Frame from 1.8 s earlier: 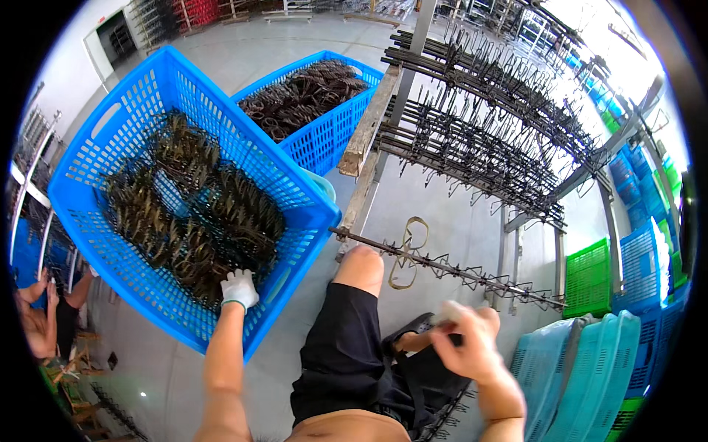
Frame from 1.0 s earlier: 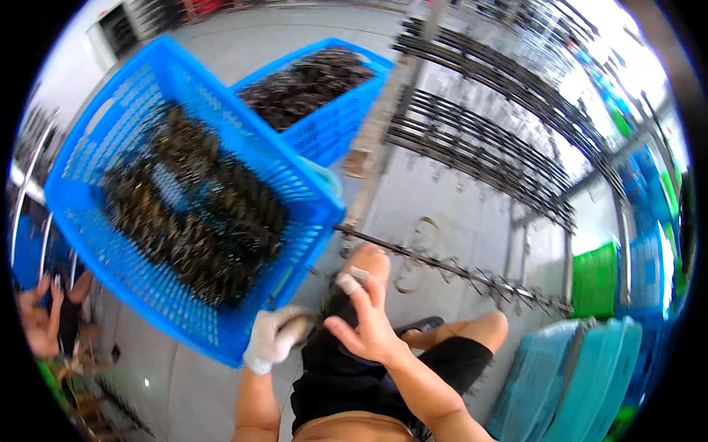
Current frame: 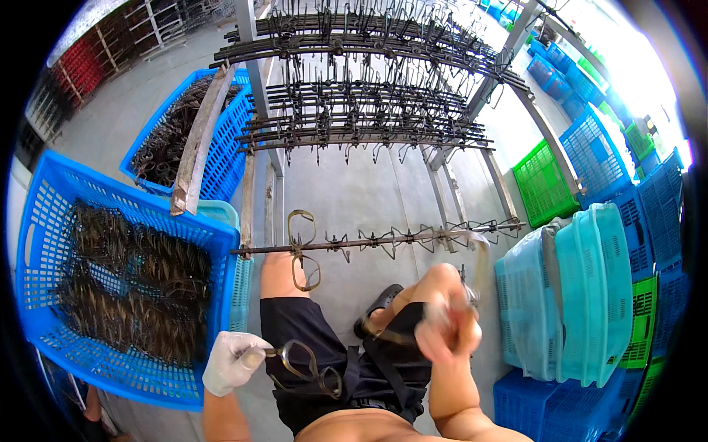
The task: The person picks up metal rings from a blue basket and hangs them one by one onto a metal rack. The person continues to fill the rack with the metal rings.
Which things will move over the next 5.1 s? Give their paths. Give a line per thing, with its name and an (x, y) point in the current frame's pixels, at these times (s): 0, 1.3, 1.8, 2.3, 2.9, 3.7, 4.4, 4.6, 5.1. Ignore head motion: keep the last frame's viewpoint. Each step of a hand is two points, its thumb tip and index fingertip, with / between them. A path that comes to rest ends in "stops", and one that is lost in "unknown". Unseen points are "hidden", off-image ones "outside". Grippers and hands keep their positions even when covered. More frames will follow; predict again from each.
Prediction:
olive eyeglass frame: (470, 287) (346, 247) stops
olive eyeglass frame: (308, 368) (375, 357) (397, 249) (390, 245) stops
olive eyeglass frame: hidden hidden (187, 280) (208, 300) (451, 251) (431, 235) stops
bunch of eyeglass frames: hidden hidden hidden hidden hidden (201, 259) (217, 306) (221, 331) (214, 334)
left hand: (268, 355)/(270, 353) (229, 306)/(221, 293) (189, 300)/(187, 295) (202, 314)/(210, 311) (195, 306)/(194, 303) (202, 286)/(203, 275) (207, 297)/(219, 294) (217, 315)/(222, 308) (201, 313)/(201, 306)
right hand: (450, 312)/(430, 291) (406, 346)/(365, 344) (404, 254)/(396, 254) (396, 259)/(413, 249) (454, 268)/(448, 248) (438, 239)/(429, 240) (244, 333)/(218, 298) (235, 327)/(205, 309) (227, 317)/(211, 310)

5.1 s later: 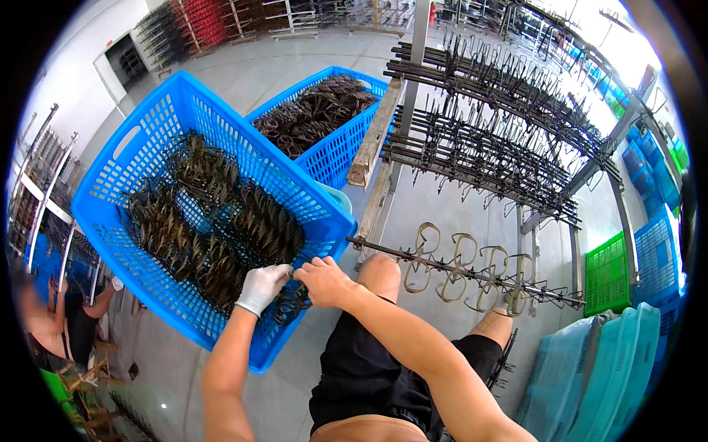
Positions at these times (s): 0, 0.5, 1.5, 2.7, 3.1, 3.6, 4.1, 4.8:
bunch of eyeglass frames: (292, 298) (298, 304) (328, 320) (428, 372) (441, 368) (468, 361) (450, 365) (493, 377)
olive eyeglass frame: hidden hidden hidden (561, 346) (535, 288) stops
olive eyeglass frame: hidden hidden hidden hidden hidden hidden (600, 357) (562, 293)
left hand: (288, 275)/(292, 270) (288, 267)/(294, 264) (328, 330)/(341, 280) (428, 380)/(438, 365) (432, 377)/(451, 349) (467, 362)/(466, 342) (454, 359)/(452, 347) (477, 398)/(500, 358)
right hand: (313, 289)/(301, 277) (320, 290)/(306, 287) (349, 337)/(336, 334) (562, 356)/(558, 334) (538, 297)/(528, 297) (470, 367)/(486, 329) (582, 378)/(588, 355) (552, 303)/(543, 301)

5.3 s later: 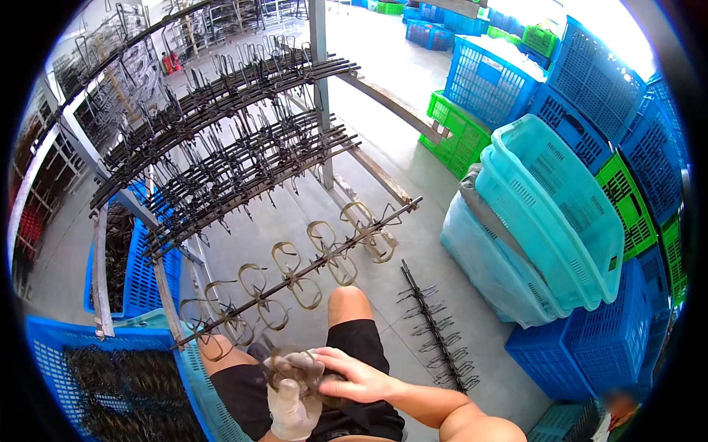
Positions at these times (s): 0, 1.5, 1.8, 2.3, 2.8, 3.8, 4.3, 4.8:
bunch of eyeglass frames: (299, 376) (244, 405) (269, 424) (192, 421) (227, 406) hidden hidden hidden
olive eyeglass frame: hidden hidden hidden (205, 317) (202, 334) (185, 334) stops
olive eyeglass frame: hidden hidden hidden hidden hidden (214, 354) (216, 319) (208, 321)
left hand: (287, 380)/(287, 358) (252, 438)/(248, 394) (262, 414)/(285, 408) (177, 410)/(183, 397) (246, 408)/(229, 399) (177, 385)/(166, 377) (167, 381)/(158, 374) (178, 397)/(166, 386)
right hand: (324, 383)/(310, 359) (419, 262)/(432, 255) (289, 407)/(268, 388) (232, 335)/(220, 320) (215, 343)/(216, 342) (257, 360)/(242, 348) (242, 319)/(243, 327) (234, 331)/(238, 318)

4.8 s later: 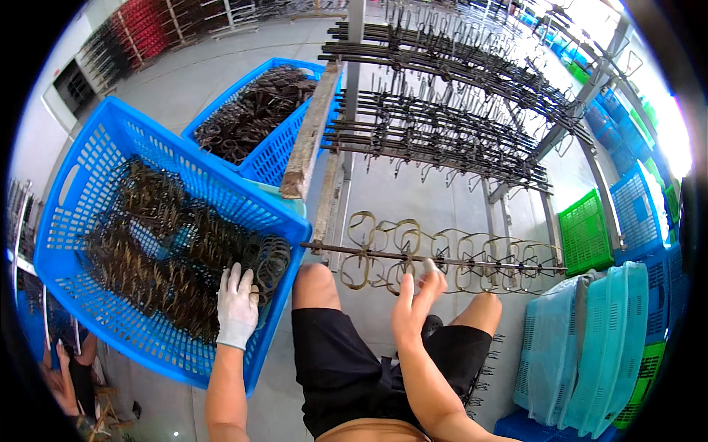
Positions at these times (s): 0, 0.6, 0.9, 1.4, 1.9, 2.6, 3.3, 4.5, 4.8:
olive eyeglass frame: hidden (339, 333) (449, 260) (438, 255) (445, 259) (445, 259) (445, 259) (445, 259) hidden
olive eyeglass frame: hidden hidden hidden hidden (249, 288) (480, 265) (469, 258) (466, 258) hidden
olive eyeglass frame: hidden hidden hidden hidden hidden hidden (282, 307) (504, 260) (484, 264)
left hand: (252, 291)/(248, 273) (253, 301)/(248, 286) (248, 303)/(247, 278) (263, 308)/(257, 299) (243, 286)/(251, 303) (248, 285)/(248, 275) (271, 305)/(271, 302) (268, 270)/(265, 273) (346, 326)/(346, 316)
right hand: (402, 277)/(412, 268) (354, 343)/(342, 325) (450, 283)/(445, 274) (444, 263)/(431, 268) (264, 341)/(263, 322) (483, 274)/(476, 270) (476, 268)/(476, 266) (508, 269)/(501, 272) (386, 352)/(382, 325)

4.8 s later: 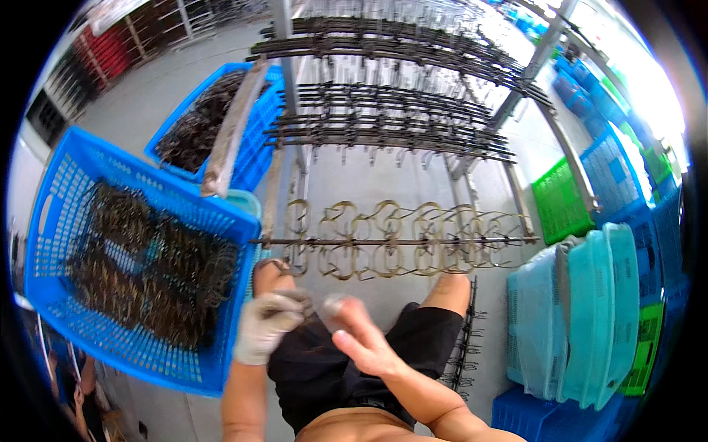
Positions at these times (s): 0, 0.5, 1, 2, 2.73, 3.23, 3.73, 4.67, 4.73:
metal rod with hooks: (393, 242) (393, 242) (393, 242) (393, 242) (406, 238) (407, 235) (414, 257) (378, 205) (373, 204)
olive eyeglass frame: (282, 290) (508, 244) (486, 235) (480, 237) hidden hidden hidden hidden hidden
left hand: (294, 316)/(294, 305) (208, 279)/(207, 272) (230, 273)/(230, 275) (198, 287)/(199, 279) (265, 251)/(263, 234) (274, 238)/(271, 233) (320, 221)/(318, 215) (283, 203)/(272, 201) (284, 194)/(277, 194)
right hand: (335, 338)/(329, 311) (514, 255)/(509, 249) (499, 239)/(492, 240) (522, 247)/(515, 246) (520, 236)/(512, 237) (533, 235)/(537, 234) (521, 283)/(521, 282) (460, 200)/(461, 195) (459, 201)/(459, 194)

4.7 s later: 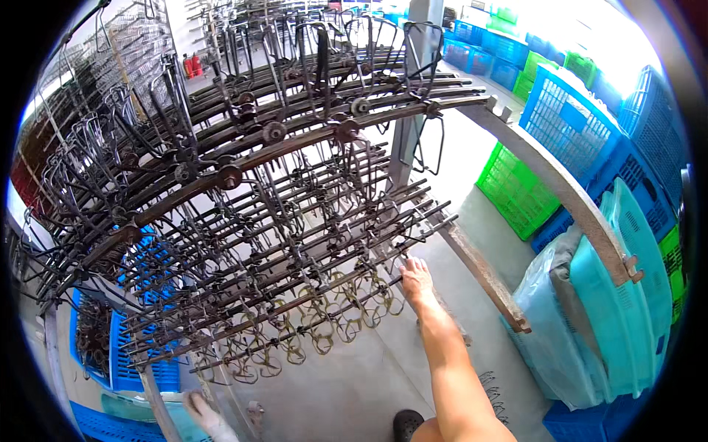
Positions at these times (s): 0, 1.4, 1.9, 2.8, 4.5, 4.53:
metal rod with hooks: hidden hidden hidden (323, 423) outside outside

